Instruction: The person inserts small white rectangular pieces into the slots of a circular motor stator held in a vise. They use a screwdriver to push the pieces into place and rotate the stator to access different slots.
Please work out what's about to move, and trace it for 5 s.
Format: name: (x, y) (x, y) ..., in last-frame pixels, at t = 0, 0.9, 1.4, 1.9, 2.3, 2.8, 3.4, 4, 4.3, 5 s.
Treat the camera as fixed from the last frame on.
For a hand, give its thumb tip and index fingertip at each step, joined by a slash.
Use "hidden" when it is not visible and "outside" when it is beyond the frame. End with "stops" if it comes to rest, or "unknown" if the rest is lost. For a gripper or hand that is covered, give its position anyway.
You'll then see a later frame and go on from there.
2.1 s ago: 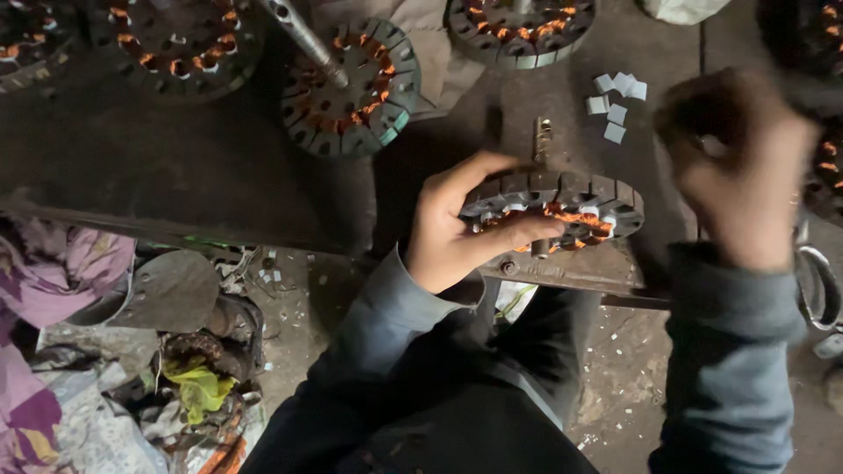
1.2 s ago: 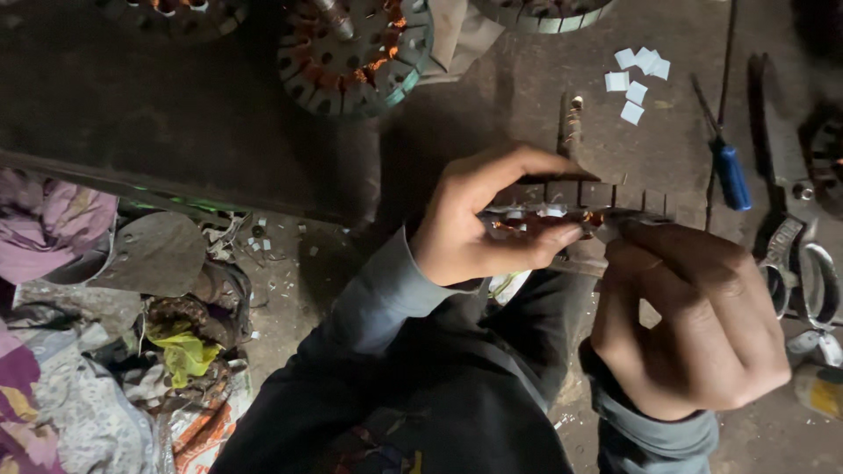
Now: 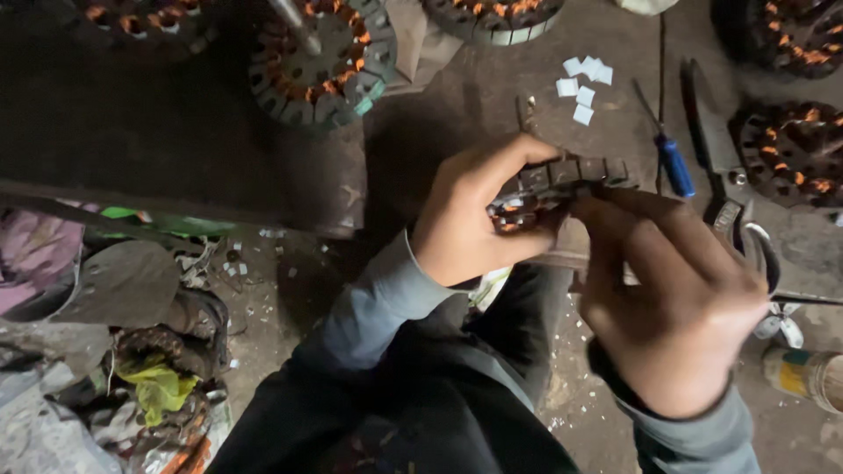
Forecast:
copper-wound motor stator with shaft: (556, 191) (560, 194) (567, 197) (569, 197) (572, 198) (578, 200) (579, 198) (577, 196) stops
left hand: (558, 224)/(558, 162) (571, 221)/(575, 163) (576, 219)/(568, 172) (578, 219)/(567, 177) (581, 224)/(574, 182) (585, 226)/(572, 185) (588, 223)/(575, 182) (588, 222)/(581, 171) (580, 216)/(572, 172) (589, 227)/(585, 164)
right hand: (611, 224)/(595, 205) (634, 219)/(636, 212) (628, 228)/(638, 222) (628, 217)/(633, 229) (621, 225)/(629, 225) (626, 238)/(626, 230) (634, 216)/(636, 215) (627, 217)/(629, 201) (652, 234)/(617, 204) (642, 222)/(656, 219)

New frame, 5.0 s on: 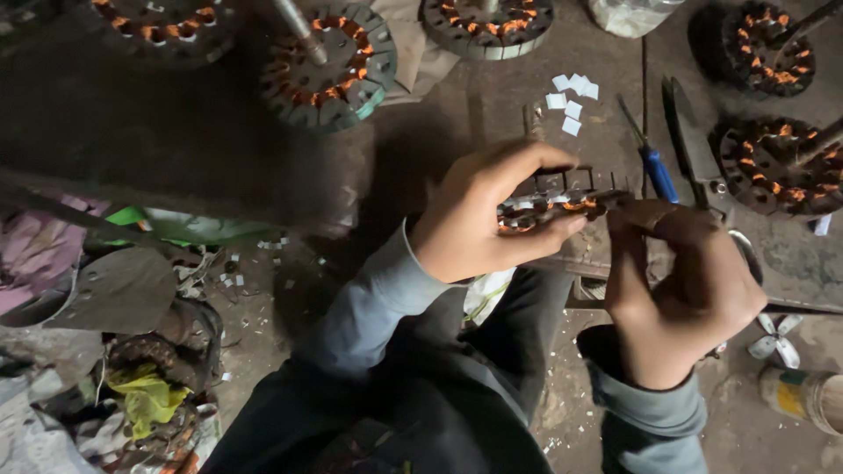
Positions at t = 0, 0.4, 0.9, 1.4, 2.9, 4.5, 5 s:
copper-wound motor stator with shaft: (556, 198) (561, 198) (559, 198) (562, 192) (543, 261) hidden hidden
left hand: (572, 226)/(566, 168) (568, 216)/(560, 182) (570, 219)/(565, 177) (562, 222)/(565, 171) (534, 289)/(541, 251) unknown
right hand: (621, 221)/(633, 218) (618, 223)/(627, 223) (617, 236)/(613, 206) (607, 229)/(599, 207) (553, 299)/(589, 249) (562, 214)/(577, 205) (558, 204)/(565, 190)

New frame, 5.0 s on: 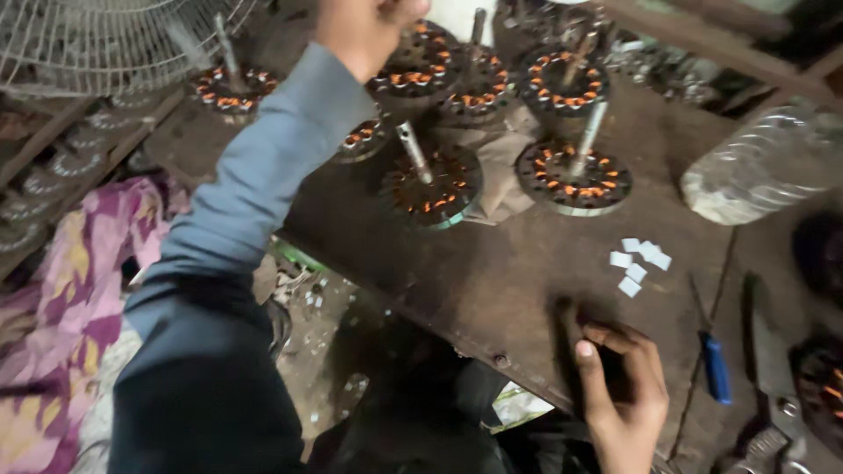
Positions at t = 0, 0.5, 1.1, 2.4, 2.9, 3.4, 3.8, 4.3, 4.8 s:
copper-wound motor stator with shaft: hidden (421, 78) (460, 109) stops
copper-wound motor stator with shaft: outside outside outside hidden (682, 360) (608, 328) (603, 324) (615, 331) (614, 333)
blue-handled screwdriver: (710, 340) (710, 340) (710, 340) (710, 340) (710, 340) (710, 340) (710, 340) (715, 357) (707, 352)
small white insulation piece: (630, 287) (630, 287) (630, 287) (630, 287) (630, 287) (630, 287) (630, 287) (630, 287) (664, 319)
right hand: (585, 343)/(595, 334) (587, 340)/(595, 331) (578, 343)/(588, 333) (564, 359)/(578, 354) (738, 384)/(793, 367) (657, 338)/(691, 322) (628, 328)/(638, 329) (686, 346)/(716, 337) (645, 304)/(655, 290)

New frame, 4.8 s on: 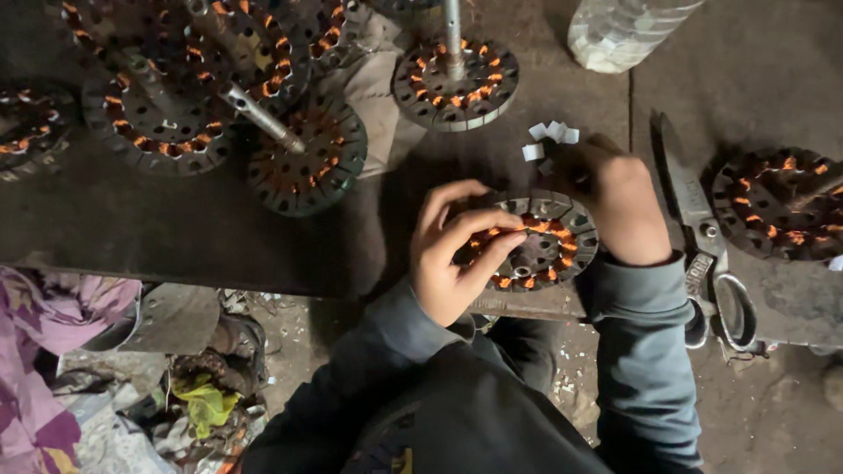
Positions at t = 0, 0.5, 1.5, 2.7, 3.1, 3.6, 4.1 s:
copper-wound motor stator with shaft: (529, 240) (553, 239) (539, 251) (539, 263) (545, 265) (554, 261) (557, 285)
small white insulation piece: (578, 199) (629, 233) (566, 270) (572, 277) (571, 284) (570, 292) (569, 300)
left hand: (515, 234)/(509, 217) (531, 244)/(532, 228) (545, 279)/(541, 237) (553, 288)/(556, 252) (552, 294)/(563, 251) (556, 286)/(564, 243) (561, 313)/(556, 265)
right hand: (557, 180)/(561, 162) (641, 248)/(669, 255) (585, 280)/(588, 275) (603, 301)/(588, 285) (597, 303)/(582, 276) (610, 317)/(590, 280) (586, 308)/(627, 277)

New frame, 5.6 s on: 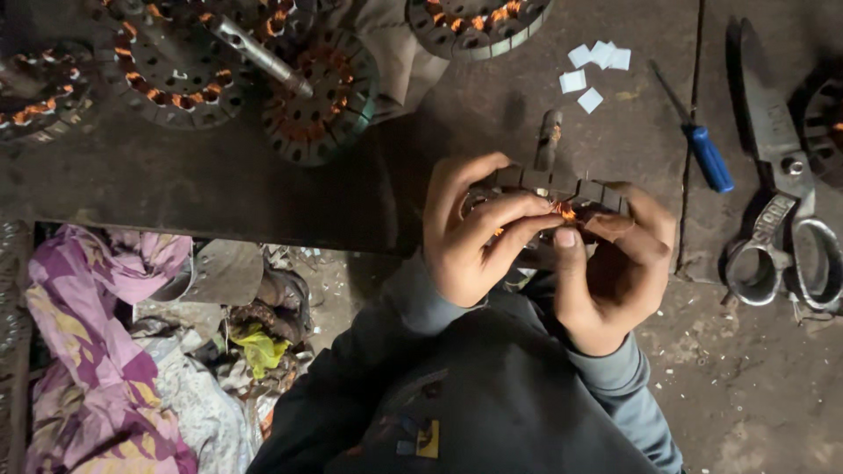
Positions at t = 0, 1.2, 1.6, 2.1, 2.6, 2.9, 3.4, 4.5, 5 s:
copper-wound motor stator with shaft: (544, 211) (533, 208) (530, 209) (522, 212) (521, 215) (522, 219) (531, 214) (535, 193) (524, 191)
small white insulation piece: (590, 100) (585, 79) (569, 137) (541, 231) (533, 236) (527, 243) hidden hidden hidden
left hand: (549, 216)/(539, 196) (514, 218)/(508, 211) (511, 218)/(502, 210) (511, 221)/(499, 212) (512, 231)/(501, 223) (511, 234)/(501, 228) (512, 238)/(517, 234) (512, 203)/(529, 182) (522, 206)/(528, 168)
right hand: (565, 228)/(599, 220) (606, 83)/(626, 62) (639, 105)/(653, 100) (566, 239)/(580, 242) (553, 255)/(551, 241) (556, 259)/(548, 247) (567, 250)/(558, 242) (597, 213)/(586, 210) (592, 210)/(577, 200)

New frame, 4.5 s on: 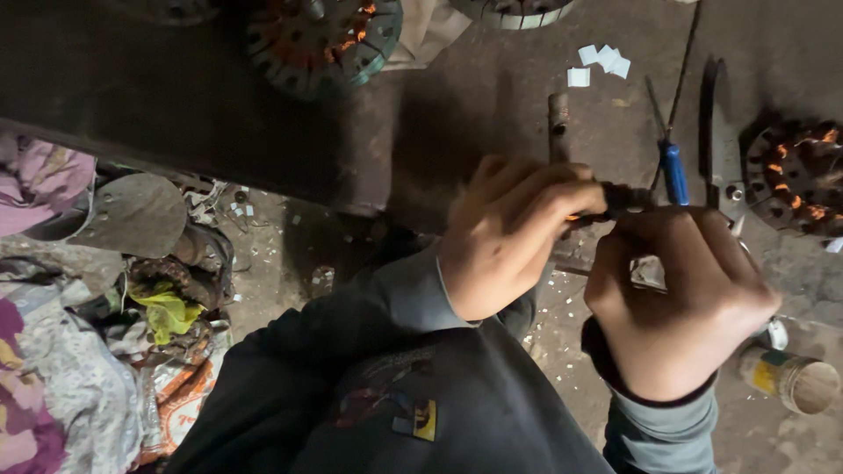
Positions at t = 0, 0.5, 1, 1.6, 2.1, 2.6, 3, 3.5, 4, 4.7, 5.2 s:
copper-wound motor stator with shaft: (586, 204) (582, 200) (596, 207) (569, 252) (560, 279) (549, 196) (550, 201) (552, 209) (559, 211) (557, 195) (554, 199)
blue-handled screwdriver: (668, 145) (668, 145) (668, 145) (668, 145) (668, 145) (668, 145) (668, 145) (676, 158) (694, 183) (733, 239) (717, 228)
small white insulation piece: hidden hidden hidden (582, 267) hidden hidden hidden (560, 208) hidden hidden hidden
left hand: (550, 210)/(591, 192) (566, 215)/(603, 177) (579, 217)/(614, 192) (567, 270)/(573, 222) (549, 295)/(562, 252) (541, 204)/(527, 162) (533, 209)/(558, 195) (547, 219)/(558, 201) (564, 232)/(578, 208) (551, 212)/(564, 194) (550, 214)/(562, 199)
right hand: (637, 234)/(630, 230) (637, 230)/(629, 218) (649, 252)/(638, 228) (549, 287)/(612, 216) (540, 298)/(589, 244) (557, 229)/(611, 212) (610, 228)/(638, 215) (684, 196)/(701, 198) (823, 270)/(816, 261) (822, 273)/(805, 254) (790, 242)/(769, 234)

